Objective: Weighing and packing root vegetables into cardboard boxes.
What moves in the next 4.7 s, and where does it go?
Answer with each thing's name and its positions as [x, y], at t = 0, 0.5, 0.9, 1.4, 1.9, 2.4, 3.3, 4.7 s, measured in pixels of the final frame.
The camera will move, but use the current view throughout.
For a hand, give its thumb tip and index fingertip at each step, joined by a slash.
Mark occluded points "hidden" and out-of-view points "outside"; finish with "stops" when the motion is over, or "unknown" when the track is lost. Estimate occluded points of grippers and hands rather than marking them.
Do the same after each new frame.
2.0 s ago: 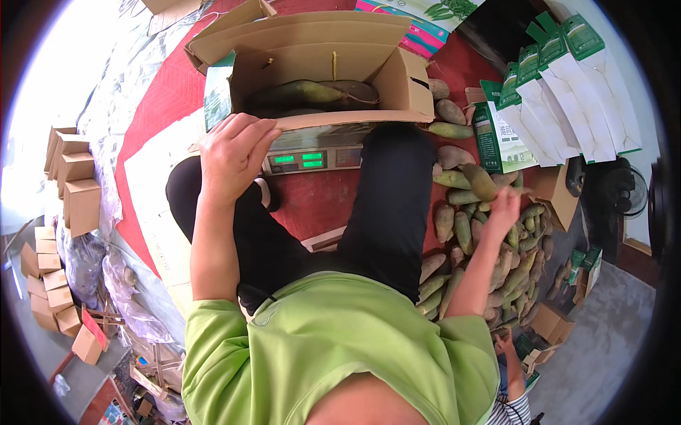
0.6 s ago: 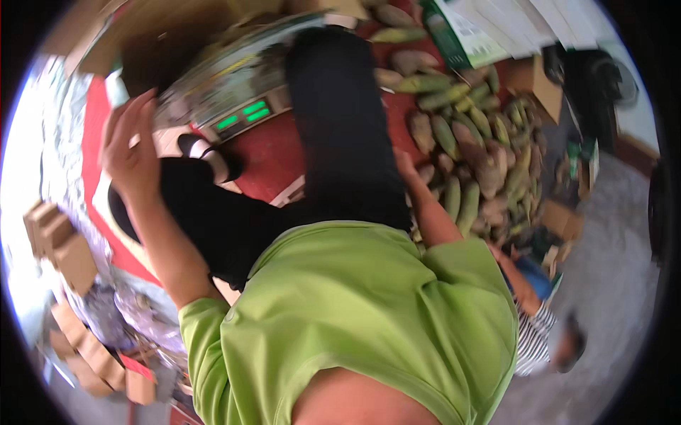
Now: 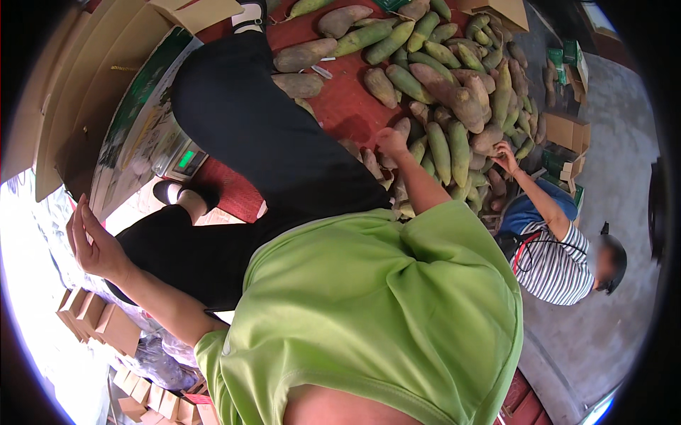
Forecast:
open printed cardboard box with radishes: [106, 112] [106, 112] [106, 112] [106, 112] [91, 133] [87, 132] [62, 240] [195, 343]
left hand: [83, 208]/[81, 198] [86, 199]/[83, 191] [88, 197]/[84, 193] [91, 197]/[84, 193] [103, 192]/[95, 190] [105, 189]/[103, 185] [104, 277]/[104, 282] [144, 290]/[136, 285]
right hand: [375, 139]/[375, 137] [436, 135]/[439, 123] [427, 141]/[430, 129] [415, 142]/[415, 124] [377, 111]/[376, 102] outside [27, 162]/[31, 161] [73, 183]/[77, 177]

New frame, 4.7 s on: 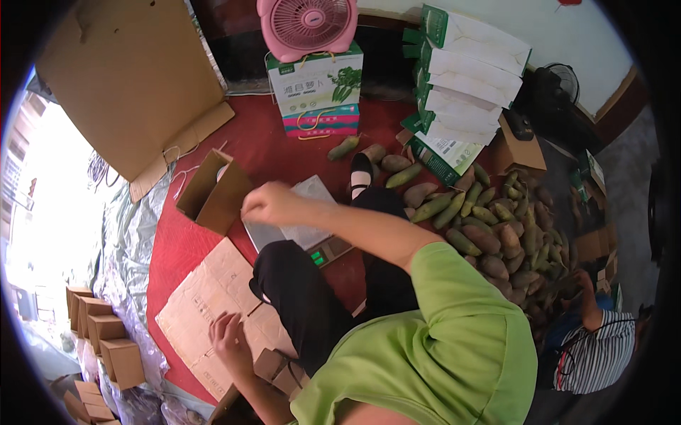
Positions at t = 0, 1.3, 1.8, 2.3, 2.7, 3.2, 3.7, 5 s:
empty green and white cardboard box: [477, 45] [475, 37] [487, 45] [488, 49] [491, 50] [477, 12] [269, 142] [295, 194]
left hand: [240, 326]/[237, 319] [333, 232]/[334, 225] [328, 233]/[330, 227] [325, 231]/[326, 227] [324, 238]/[324, 232] [302, 247]/[302, 238] [263, 234]/[237, 203] [267, 237]/[266, 223]
right hand: [249, 218]/[248, 218] [442, 52]/[460, 50] [443, 46]/[459, 42] [435, 28]/[441, 34] [453, 28]/[459, 32] [517, 20]/[516, 26] [373, 88]/[377, 98] [402, 191]/[399, 189]

